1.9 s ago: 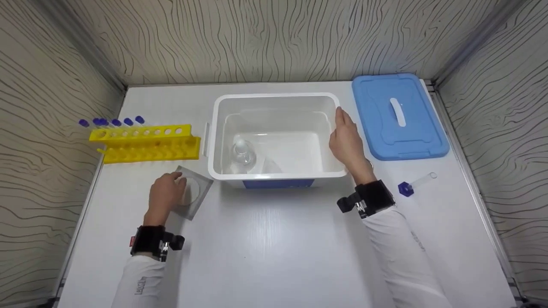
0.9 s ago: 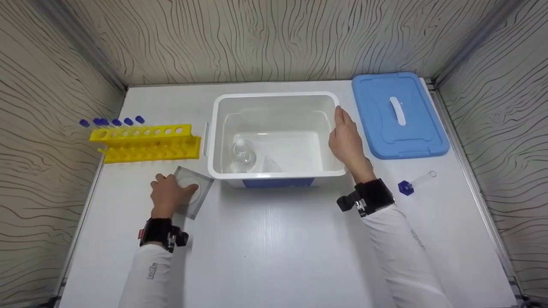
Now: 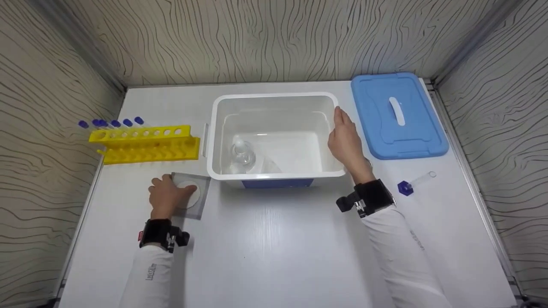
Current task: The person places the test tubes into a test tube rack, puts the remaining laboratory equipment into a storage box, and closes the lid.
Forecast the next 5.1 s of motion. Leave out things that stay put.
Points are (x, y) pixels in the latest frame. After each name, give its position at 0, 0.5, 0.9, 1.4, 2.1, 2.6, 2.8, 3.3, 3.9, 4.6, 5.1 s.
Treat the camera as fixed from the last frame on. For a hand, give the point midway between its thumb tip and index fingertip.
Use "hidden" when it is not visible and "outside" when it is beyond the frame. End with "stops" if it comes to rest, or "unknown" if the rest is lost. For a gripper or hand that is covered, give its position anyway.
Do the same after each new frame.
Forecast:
square wire gauze with white center: (187, 195) (186, 194) (185, 194) (184, 195) (181, 194) (172, 177) (167, 169) (162, 140) (212, 115) (260, 116) (274, 131)
left hand: (189, 190) (195, 181) (206, 184) (202, 194) (185, 184) (171, 174) (164, 167) (152, 136) (207, 111) (262, 110) (280, 127)

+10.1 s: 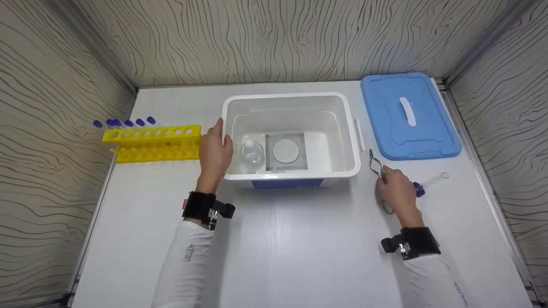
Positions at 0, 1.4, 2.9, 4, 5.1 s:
metal crucible tongs: (382, 180) (378, 177) (329, 121) (327, 146) (305, 155)
right hand: (387, 184) (386, 183) (338, 130) (336, 157) (329, 160)

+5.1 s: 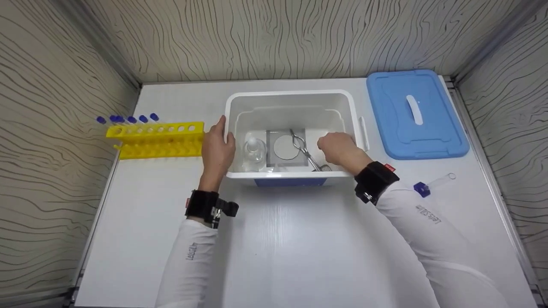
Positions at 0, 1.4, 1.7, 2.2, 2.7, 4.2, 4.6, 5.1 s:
glass graduated cylinder with blue base: (435, 183) (435, 183) (435, 183) (435, 183) (435, 183) (420, 134) (404, 110) (369, 105)
right hand: (333, 159) (432, 136) (454, 147) (468, 165) (456, 177) (429, 125) (405, 107) (371, 105)

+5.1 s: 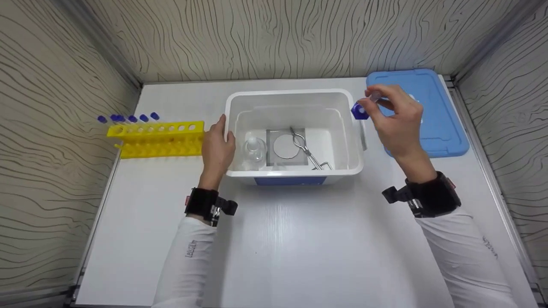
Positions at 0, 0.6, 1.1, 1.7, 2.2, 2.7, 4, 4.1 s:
glass graduated cylinder with blue base: (367, 104) (330, 126) (329, 132) (332, 140) stops
right hand: (370, 104) (327, 128) (326, 138) (333, 144) (339, 146) (332, 143) (394, 146) (395, 149)

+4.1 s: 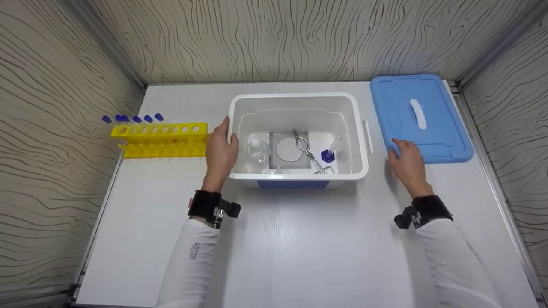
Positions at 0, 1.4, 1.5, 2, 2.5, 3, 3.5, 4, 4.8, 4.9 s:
blue box lid with white handle: (420, 118) (414, 142) (414, 142) (414, 142) (412, 144) (410, 150) (405, 158) (402, 165) stops
right hand: (398, 153) (389, 181) (391, 181) (403, 159) (401, 162) (398, 168) (392, 178) (391, 183) (408, 169) (407, 170)

